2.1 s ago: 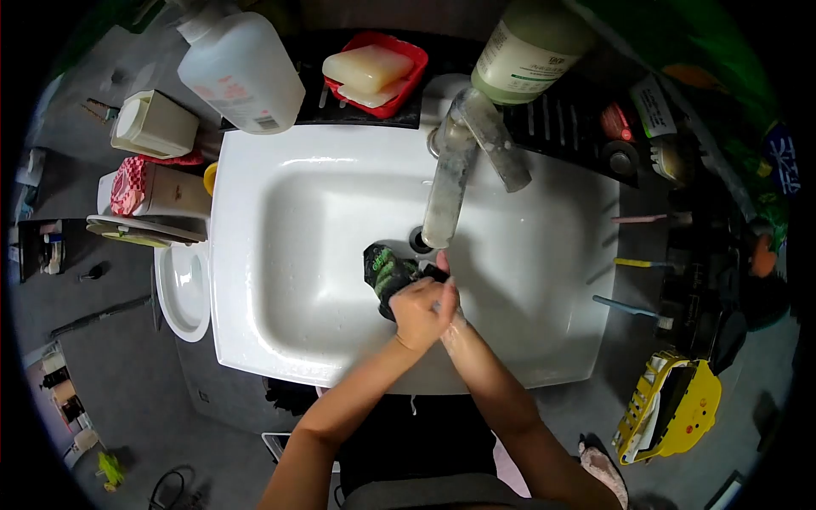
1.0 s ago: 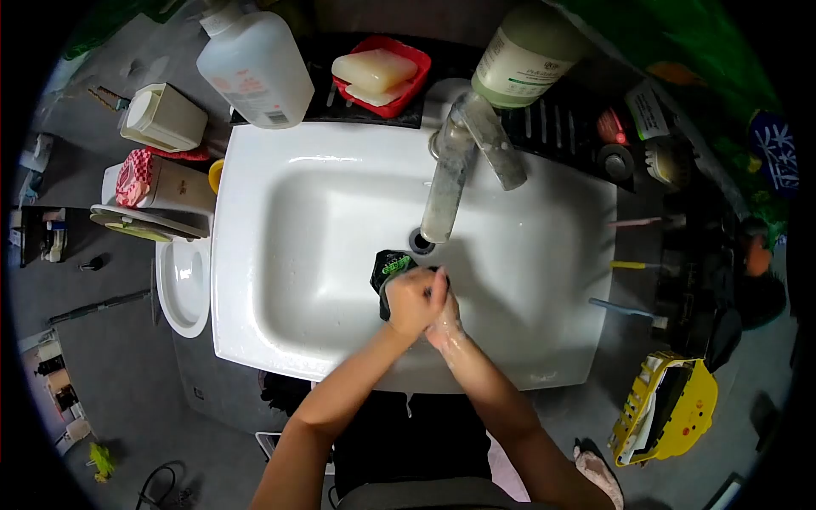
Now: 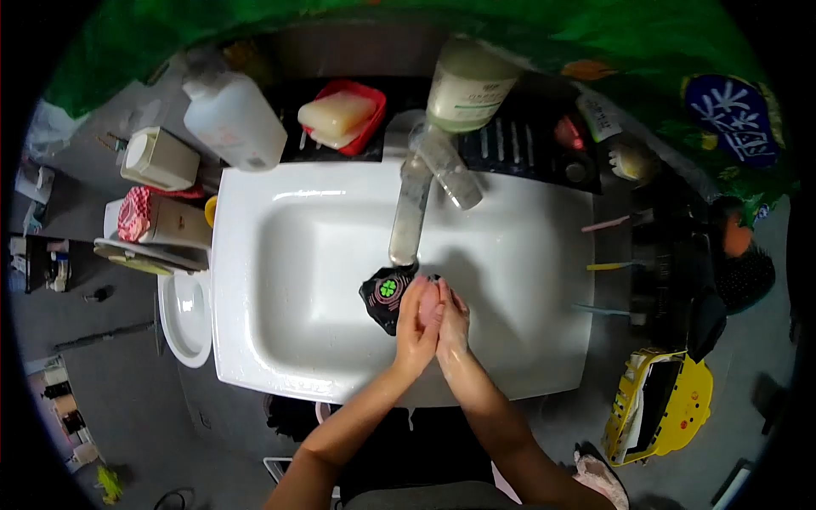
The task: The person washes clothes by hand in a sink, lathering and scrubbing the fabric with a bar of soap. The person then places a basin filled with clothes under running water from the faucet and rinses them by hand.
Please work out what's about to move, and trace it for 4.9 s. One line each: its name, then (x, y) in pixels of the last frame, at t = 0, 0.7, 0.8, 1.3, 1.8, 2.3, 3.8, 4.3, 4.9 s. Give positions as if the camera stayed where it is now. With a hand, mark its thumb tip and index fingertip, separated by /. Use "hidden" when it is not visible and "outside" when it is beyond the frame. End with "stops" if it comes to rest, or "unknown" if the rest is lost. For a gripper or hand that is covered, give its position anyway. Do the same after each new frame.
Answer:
small black garment with green print: (389, 295) (475, 292) (458, 289) (461, 319) (398, 308) (350, 296) (346, 300) (358, 307) (347, 304)
pink soap bar: (430, 303) (507, 220) (533, 156) (507, 152) stops
left hand: (439, 307)/(423, 280) (545, 229)/(525, 204) (558, 169)/(526, 150) (494, 297)/(487, 295) (389, 309)/(382, 300) (394, 302)/(387, 304) (409, 314)/(400, 316) (364, 282)/(364, 294) (414, 325)/(407, 314)
right hand: (447, 284)/(433, 287) (501, 276)/(488, 266) (491, 280)/(485, 268) (467, 290)/(459, 275) (410, 311)/(404, 306) (387, 291)/(374, 291) (385, 285)/(371, 289) (380, 313)/(376, 312) (384, 299)/(374, 297)

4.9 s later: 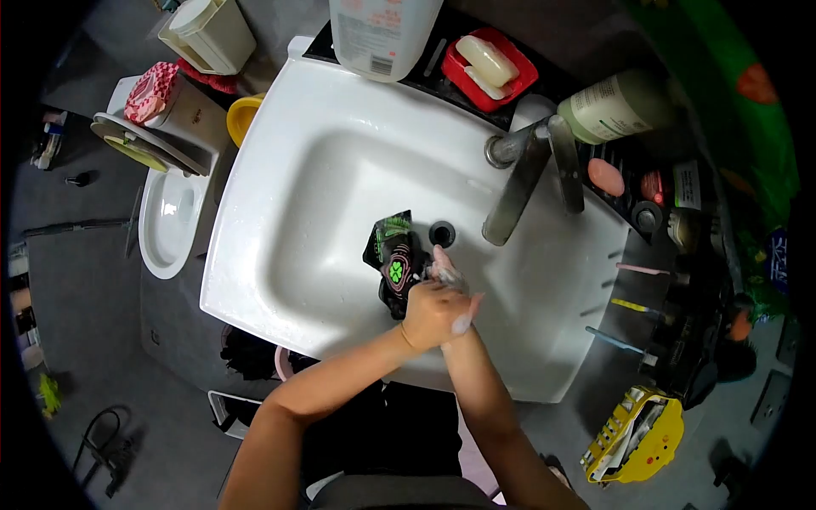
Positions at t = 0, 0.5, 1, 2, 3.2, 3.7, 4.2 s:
small black garment with green print: (398, 264) (401, 247) (419, 267) (407, 246) (421, 247) stops
left hand: (472, 309)/(471, 295) (437, 270)/(431, 246) (421, 253)/(419, 250) (436, 255)/(429, 242) (425, 244)/(421, 235) (413, 261)/(420, 247) (453, 308)/(442, 296)
right hand: (440, 270)/(425, 264) (468, 268)/(436, 260) (459, 254)/(448, 256) (452, 261)/(425, 254) (443, 260)/(426, 262) (436, 267)/(425, 258) (455, 251)/(427, 249)

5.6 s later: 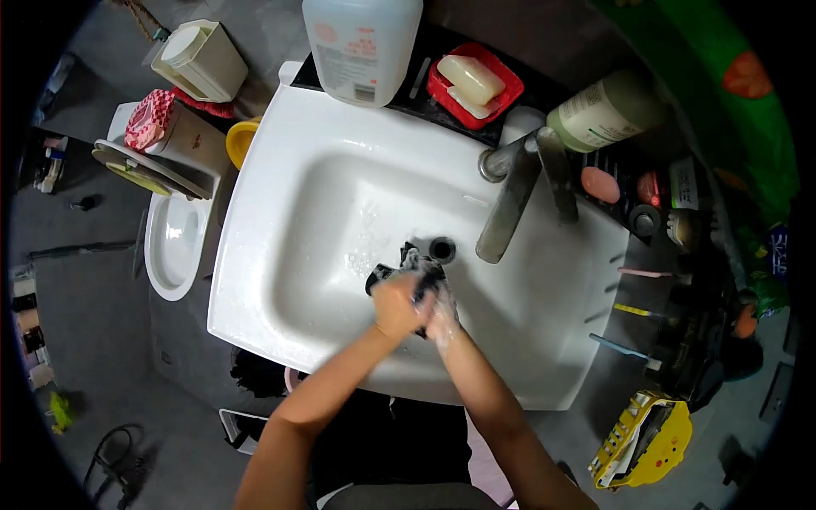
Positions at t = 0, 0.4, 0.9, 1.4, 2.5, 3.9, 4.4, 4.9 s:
small black garment with green print: (416, 279) (424, 279) (403, 287) (407, 298) (402, 289) (393, 290) (399, 293) (402, 296)
left hand: (429, 290)/(422, 278) (416, 293)/(417, 253) (437, 289)/(428, 289) (419, 257)/(419, 259) (414, 236)/(406, 252) (397, 245)/(394, 244) (457, 339)/(443, 329) (397, 281)/(394, 278)
right hand: (424, 266)/(412, 264) (446, 260)/(435, 256) (437, 279)/(424, 269) (439, 274)/(414, 286) (411, 297)/(404, 284) (400, 299)/(404, 281) (418, 280)/(402, 270) (406, 282)/(394, 280)

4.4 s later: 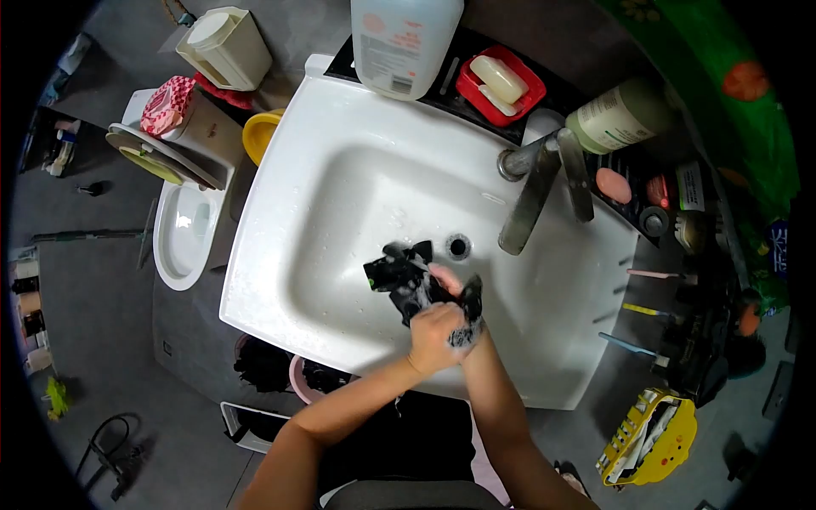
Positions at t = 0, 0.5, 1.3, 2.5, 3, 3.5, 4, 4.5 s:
small black garment with green print: (418, 284) (419, 289) (414, 296) (318, 250) (262, 239) stops
left hand: (475, 330)/(462, 320) (416, 273)/(412, 270) (427, 306)/(417, 294) (277, 256)/(293, 254) (240, 279)/(234, 269) (297, 396)/(295, 390) (320, 424)/(319, 419) (318, 402)/(316, 404)
right hand: (439, 271)/(422, 262) (425, 274)/(412, 272) (429, 270)/(412, 267) (302, 205)/(334, 185) (266, 248)/(269, 214) (310, 376)/(297, 365) (320, 392)/(314, 389) (341, 343)/(340, 333)

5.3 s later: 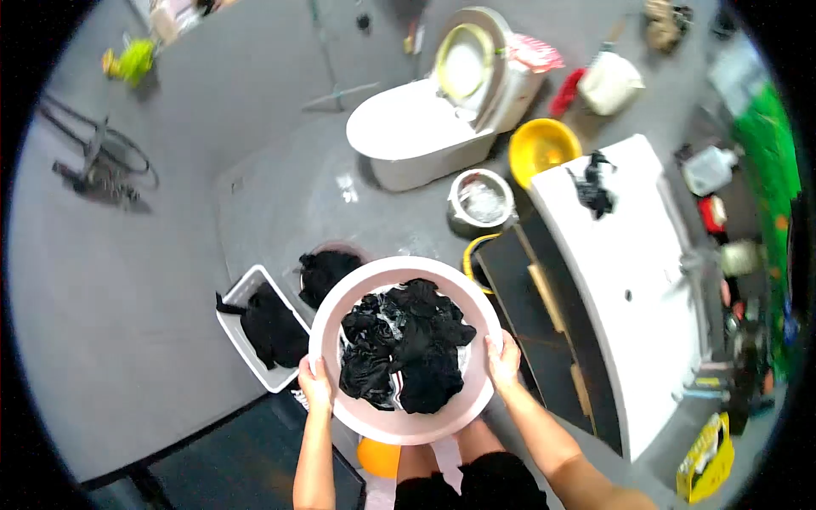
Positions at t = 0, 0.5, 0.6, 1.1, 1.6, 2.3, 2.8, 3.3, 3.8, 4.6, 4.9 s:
light pink plastic basin: (404, 351) (614, 368) (647, 350) (665, 313) (678, 298) (669, 302) (650, 303) (654, 302) (652, 302) (661, 300) (658, 300)
bundle of wet black clothes with striped trim: (404, 347) (605, 367) (640, 350) (660, 315) (676, 300) (632, 312) (657, 308) (664, 303) (666, 311) (638, 309) (629, 311)
left hand: (318, 359)/(317, 356) (553, 320)/(548, 276) (612, 291)/(610, 250) (639, 245)/(637, 226) (664, 233)/(668, 216) (649, 301)/(653, 286) (662, 332)/(659, 320) (672, 336)/(677, 314) (676, 330)/(678, 325) (650, 312)/(656, 286) (656, 297)/(643, 282)
right hand: (490, 340)/(497, 334) (666, 371)/(662, 363) (682, 367)/(678, 360) (689, 356)/(684, 362) (729, 300)/(721, 293) (689, 353)/(697, 353) (677, 358)/(681, 356) (679, 356)/(684, 354) stops

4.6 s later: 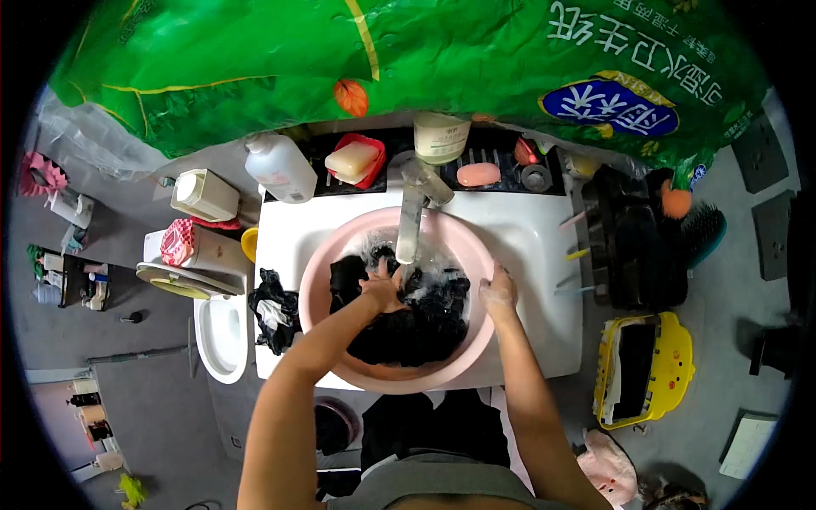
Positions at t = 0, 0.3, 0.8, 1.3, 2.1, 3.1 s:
left hand: (409, 307)/(399, 266) (409, 273)/(392, 270) (442, 350)/(444, 300) (437, 283)/(430, 264) (428, 316)/(438, 286) (398, 294)/(396, 262)

